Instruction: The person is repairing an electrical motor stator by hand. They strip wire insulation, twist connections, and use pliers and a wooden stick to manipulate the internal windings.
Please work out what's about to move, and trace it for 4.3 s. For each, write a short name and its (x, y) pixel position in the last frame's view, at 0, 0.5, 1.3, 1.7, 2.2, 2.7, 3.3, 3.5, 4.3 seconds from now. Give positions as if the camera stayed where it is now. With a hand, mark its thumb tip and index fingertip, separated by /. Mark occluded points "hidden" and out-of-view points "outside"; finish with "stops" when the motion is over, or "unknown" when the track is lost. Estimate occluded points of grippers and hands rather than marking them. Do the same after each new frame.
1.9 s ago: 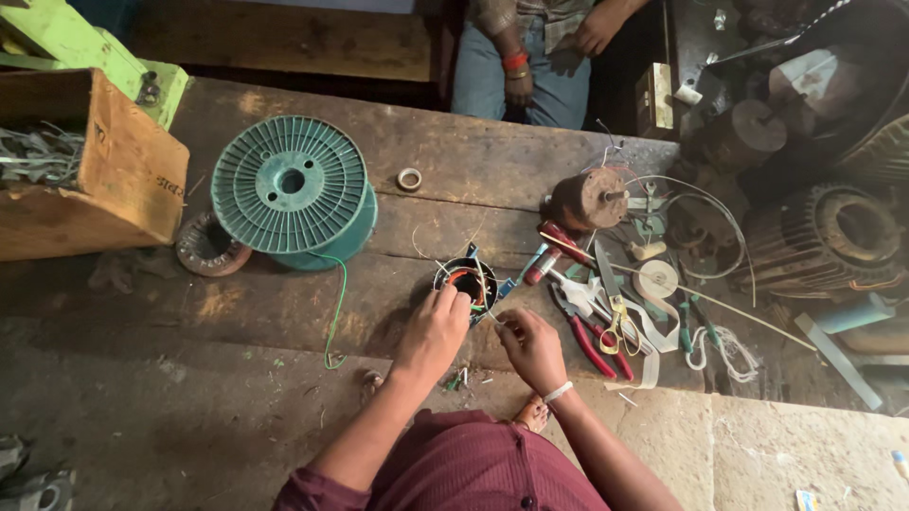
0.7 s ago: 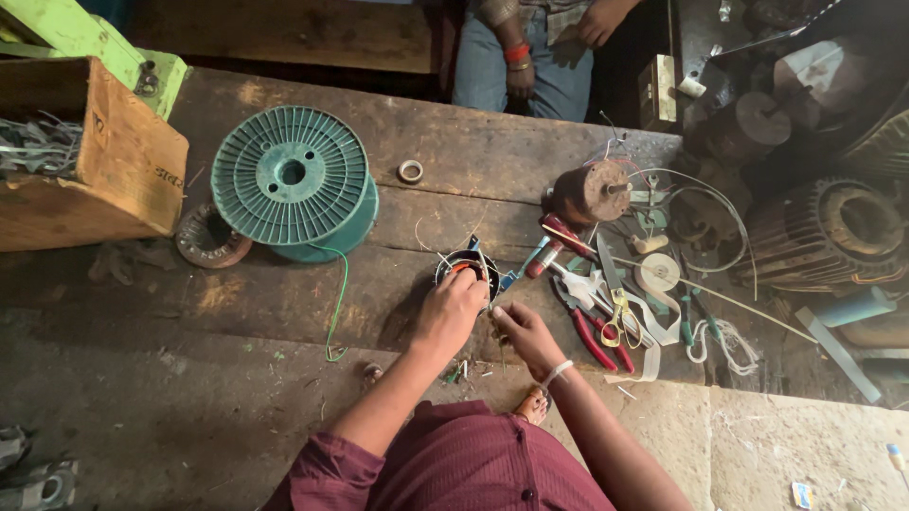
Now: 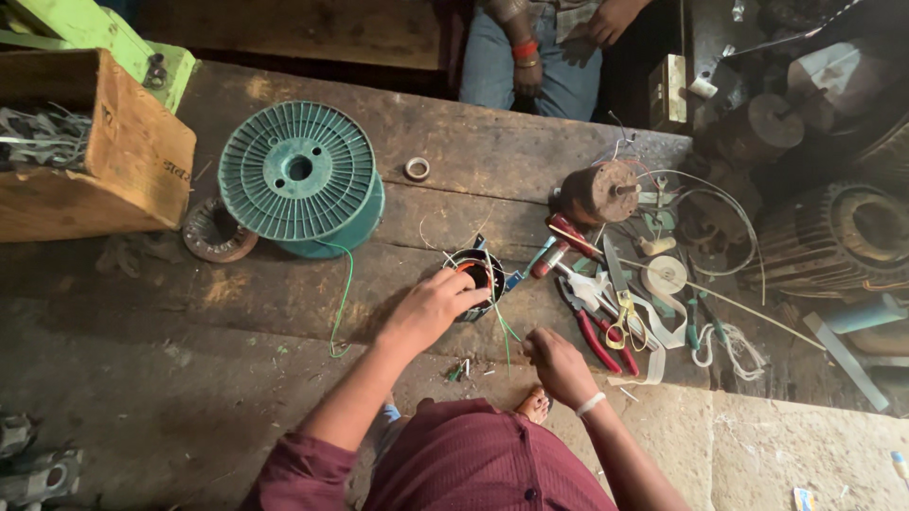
left hand: (461, 303)/(484, 293) (480, 297)/(481, 291) (479, 294)/(489, 291) (483, 299)/(492, 293) (483, 258)/(484, 257) (485, 262)/(480, 260) (484, 289)/(485, 282) (477, 268)/(492, 263) (492, 266)/(480, 257)
right hand: (527, 346)/(531, 345) (508, 368)/(508, 372) (511, 329)/(493, 329) (523, 345)/(523, 351) (524, 345)/(522, 350) (521, 347)/(523, 360) (522, 347)/(523, 360) (522, 348)/(518, 357) (519, 349)/(522, 364)

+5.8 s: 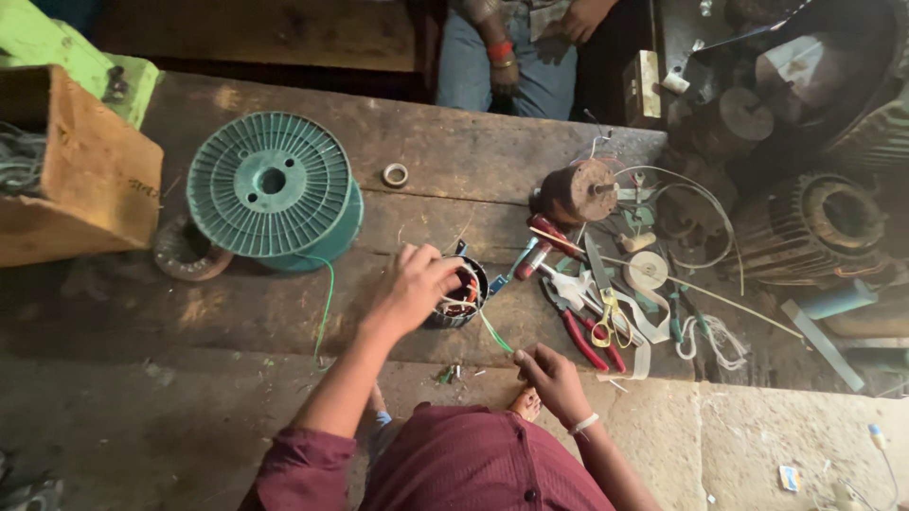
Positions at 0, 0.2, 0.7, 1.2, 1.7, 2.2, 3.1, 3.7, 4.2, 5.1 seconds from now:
black electrical tape roll: (395, 175) (395, 175) (397, 175) (501, 321) (514, 365) (530, 383) (524, 358) (517, 362) (530, 356) (521, 365)
left hand: (456, 283)/(457, 265) (397, 200)/(397, 192) (402, 196)/(397, 185) (480, 330)/(488, 316) (497, 369)/(498, 357) (509, 391)/(517, 369) (496, 388)/(513, 362) (496, 367)/(495, 347) (495, 370)/(515, 349) (493, 355)/(505, 344)
right hand: (520, 355)/(521, 364) (529, 349)/(533, 339) (533, 335)/(533, 327) (504, 354)/(506, 346) (506, 394)/(508, 383) (513, 409)/(527, 402) (510, 383)/(520, 368) (504, 384)/(517, 368) (515, 377)/(530, 365) (507, 384)/(533, 339)

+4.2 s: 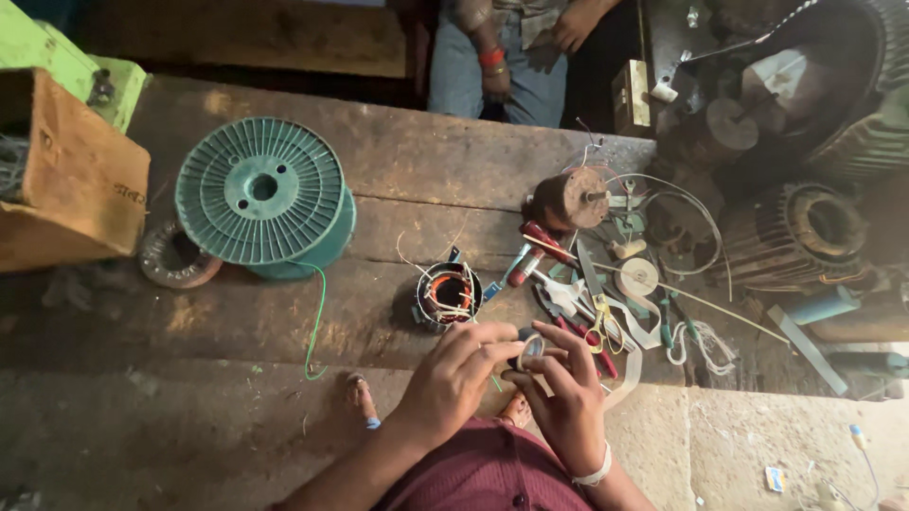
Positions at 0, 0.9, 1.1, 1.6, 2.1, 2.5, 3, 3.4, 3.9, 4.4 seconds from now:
black electrical tape roll: (528, 351) (520, 360) (539, 342) (553, 348) (548, 357) (528, 343) (510, 341) (497, 318) (493, 330) (504, 307)
left hand: (493, 366)/(514, 344) (490, 352)/(503, 341) (501, 330)/(502, 314) (497, 315)/(500, 289) (397, 298)/(380, 306) (493, 318)/(492, 307) (489, 309)/(486, 303) (483, 311)/(490, 297) (486, 315)/(488, 311) (489, 315)/(487, 306)
right hand: (513, 375)/(528, 363) (504, 381)/(531, 337) (523, 359)/(542, 321) (535, 358)/(549, 326) (526, 365)/(546, 340) (545, 346)/(529, 344) (513, 350)/(509, 347) (494, 332)/(494, 323) (491, 344)/(489, 340) (517, 338)/(527, 307)

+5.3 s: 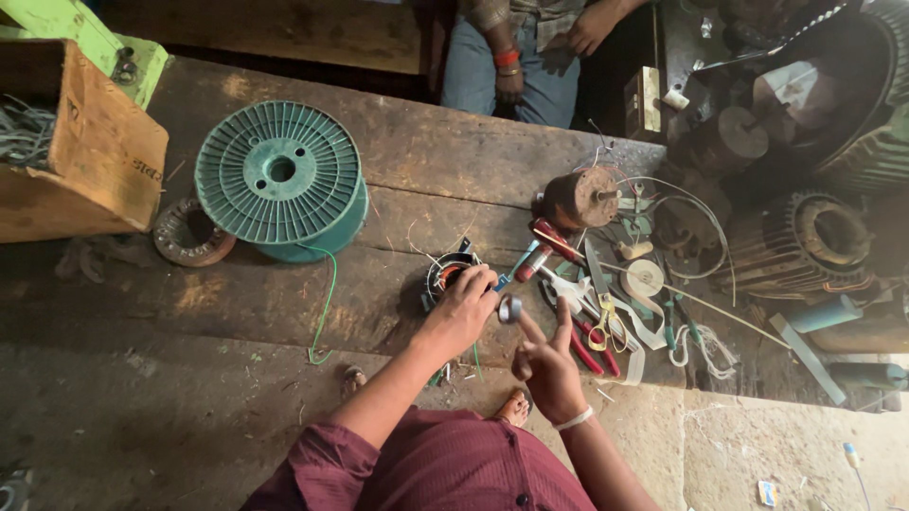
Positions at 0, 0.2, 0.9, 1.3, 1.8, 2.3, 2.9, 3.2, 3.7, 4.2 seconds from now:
black electrical tape roll: (508, 309) (495, 328) (491, 332) (507, 306) (507, 307) (496, 329) (496, 330) (492, 329) (492, 329) hidden
brass-handled scissors: (604, 297) (604, 297) (604, 297) (604, 297) (604, 297) (604, 297) (604, 297) (601, 299) (563, 362) (552, 357)
left hand: (490, 306)/(490, 298) (492, 310)/(489, 303) (490, 309)/(489, 303) (491, 309)/(489, 304) (491, 315)/(489, 307) (496, 319)/(496, 304) (500, 316)/(494, 308) (502, 324)/(494, 311) (494, 318)/(493, 311) (492, 317)/(491, 313)
right hand: (530, 347)/(561, 294) (520, 339)/(548, 287) (500, 356)/(494, 333) (514, 345)/(515, 315) (533, 328)/(516, 314) (495, 344)/(497, 338) (507, 349)/(511, 337) (596, 334)/(611, 332) (569, 400)/(588, 383) (562, 389)/(571, 371)

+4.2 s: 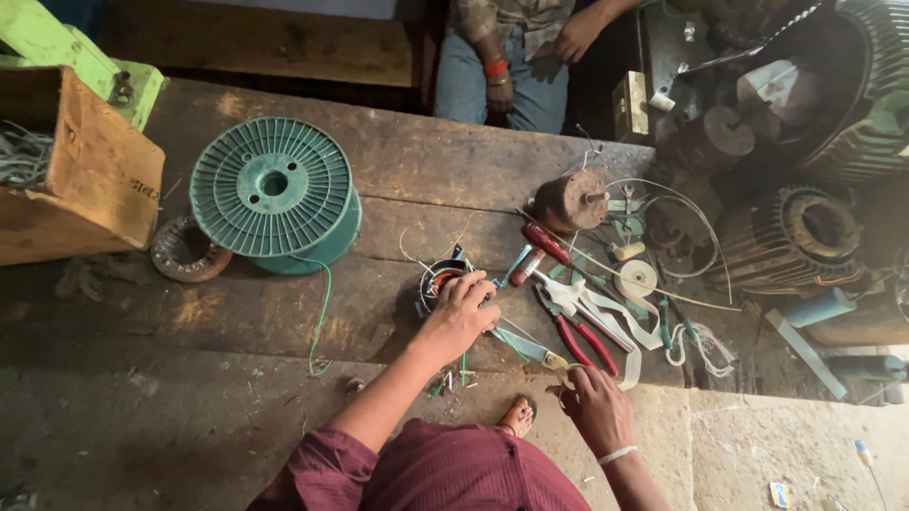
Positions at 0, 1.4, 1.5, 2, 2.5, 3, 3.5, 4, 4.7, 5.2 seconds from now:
black electrical tape roll: hidden (498, 347) (516, 335) (539, 332) (513, 356) (516, 354) (503, 374) (544, 337) (499, 321) (499, 325)
brass-handled scissors: (548, 359) (546, 328) stops
left hand: (489, 322)/(488, 318) (493, 333)/(488, 315) (489, 342)/(487, 319) (496, 327)/(491, 322) (509, 356)/(511, 329) (504, 372)/(504, 354) (489, 375)/(485, 364) (477, 324)/(472, 326) (485, 320)/(492, 304) (488, 320)/(493, 310)
right hand: (562, 392)/(570, 374) (510, 363)/(502, 345) (526, 357)/(516, 338) (538, 355)/(536, 347) (517, 377)/(512, 368) (515, 380)/(524, 367) (495, 394)/(504, 351) (531, 344)/(539, 325) (497, 339)/(499, 329) (496, 343)/(499, 336)

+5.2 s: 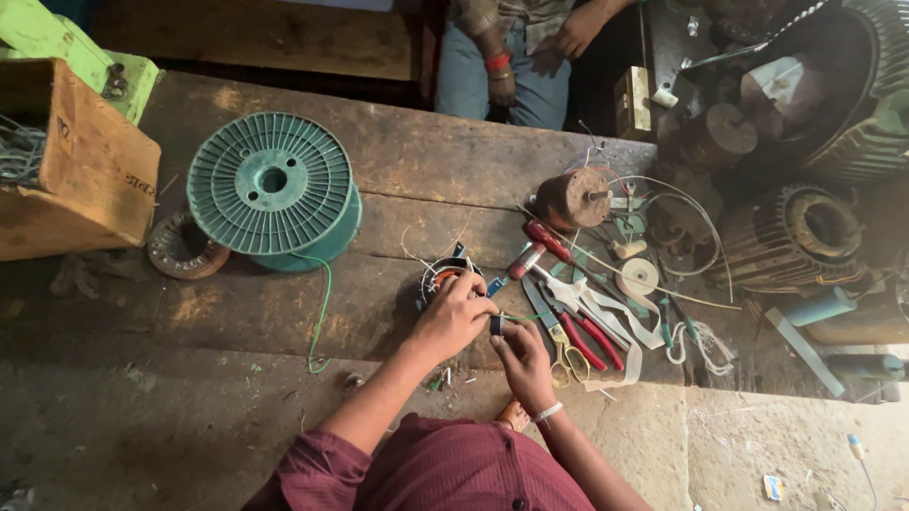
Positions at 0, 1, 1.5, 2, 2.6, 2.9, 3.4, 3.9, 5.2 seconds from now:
black electrical tape roll: (497, 324) (508, 313) (504, 309) (505, 306) (493, 335) (488, 340) hidden hidden hidden
brass-handled scissors: (554, 328) (554, 328) (554, 328) (554, 328) (554, 328) (554, 328) (552, 348) (551, 398) (531, 375)
left hand: (487, 318)/(491, 309) (492, 318)/(487, 311) (484, 316)/(487, 307) (484, 313)/(488, 306) (495, 327)/(491, 315) (500, 320)/(486, 317) (488, 338)/(483, 325) (479, 327)/(488, 326) (479, 327)/(493, 320)
right hand: (494, 341)/(497, 335) (508, 335)/(520, 304) (519, 332)/(530, 309) (510, 335)/(508, 305) (494, 346)/(496, 343) (489, 359)/(493, 346) (556, 379)/(558, 380) (591, 414)/(572, 436) (529, 408)/(530, 411)

